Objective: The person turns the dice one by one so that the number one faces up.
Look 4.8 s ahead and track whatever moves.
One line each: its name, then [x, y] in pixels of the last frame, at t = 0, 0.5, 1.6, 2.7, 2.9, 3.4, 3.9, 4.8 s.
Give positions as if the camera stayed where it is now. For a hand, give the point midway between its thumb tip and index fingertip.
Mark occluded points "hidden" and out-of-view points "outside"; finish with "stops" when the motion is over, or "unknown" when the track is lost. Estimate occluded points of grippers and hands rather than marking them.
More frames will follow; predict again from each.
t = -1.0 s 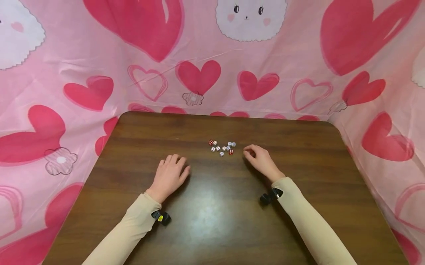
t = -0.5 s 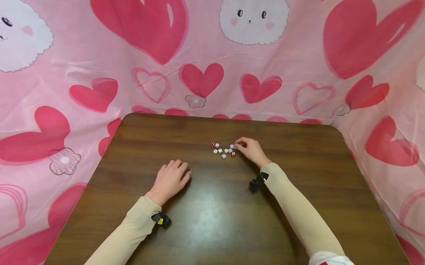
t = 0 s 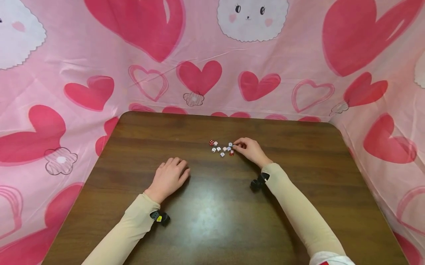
small white die: [234, 146] [235, 146] [240, 155] [238, 179] stops
left hand: [187, 169] [188, 170] [189, 172] [194, 170] [199, 164] [212, 148] [215, 152] [215, 154]
right hand: [234, 147] [234, 147] [240, 158] [239, 183] stops

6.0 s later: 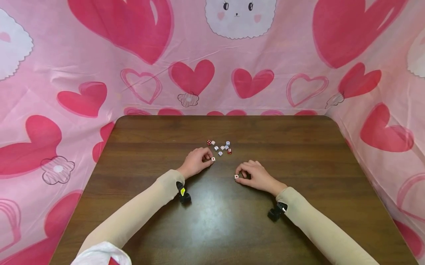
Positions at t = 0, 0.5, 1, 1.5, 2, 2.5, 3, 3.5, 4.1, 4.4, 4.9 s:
small white die: [236, 177] [235, 177] [228, 177] stops
small white die: [213, 159] [224, 175] stops
small red die: [230, 151] [230, 151] [230, 151] [230, 151] [229, 150] [232, 151] [232, 152] [232, 161] [233, 177] stops
left hand: [213, 161] [223, 178] [223, 181] [224, 181] [224, 181] [224, 181] [224, 181] [224, 181] [224, 181] [224, 181] [221, 171]
right hand: [237, 180] [235, 181] [229, 181] [229, 168] [228, 151] [230, 153] [232, 154] [232, 164] [233, 181] stops

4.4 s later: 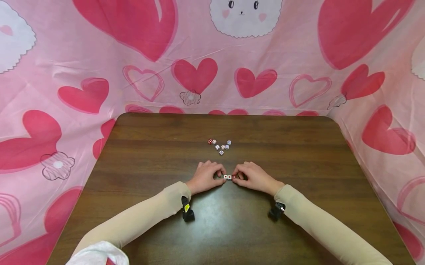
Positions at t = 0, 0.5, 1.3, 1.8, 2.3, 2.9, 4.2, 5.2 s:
small white die: [221, 152] [221, 152] [221, 151] [220, 153] [218, 153] [220, 154] [219, 173] [220, 176]
left hand: [225, 180] [222, 171] [223, 153] [222, 155] [219, 155] [220, 156] [219, 176] [221, 179]

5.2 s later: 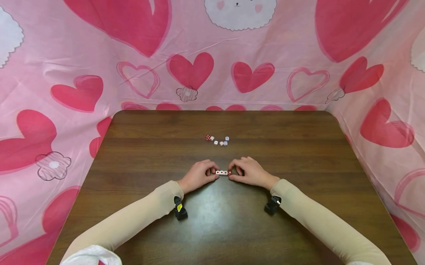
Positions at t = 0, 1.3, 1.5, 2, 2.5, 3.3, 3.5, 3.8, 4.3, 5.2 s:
small white die: [227, 138] [227, 138] [227, 138] [228, 139] [230, 139] [231, 140] [231, 139] [231, 140] [231, 141] [235, 159]
right hand: [229, 175] [227, 138] [226, 138] [227, 139] [229, 140] [230, 140] [230, 140] [230, 141] [231, 142] [235, 162]

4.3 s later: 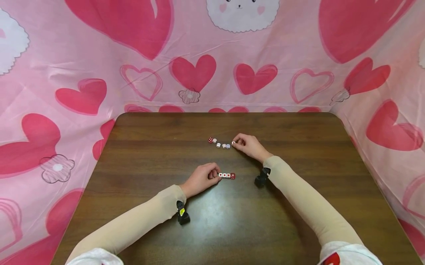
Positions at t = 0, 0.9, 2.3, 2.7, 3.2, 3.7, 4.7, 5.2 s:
small white die: [234, 143] [238, 161] [238, 175] stops
left hand: [220, 178] [220, 178] [220, 169] [219, 152] [220, 146] [218, 149] stops
right hand: [233, 144] [238, 164] [239, 179] stops

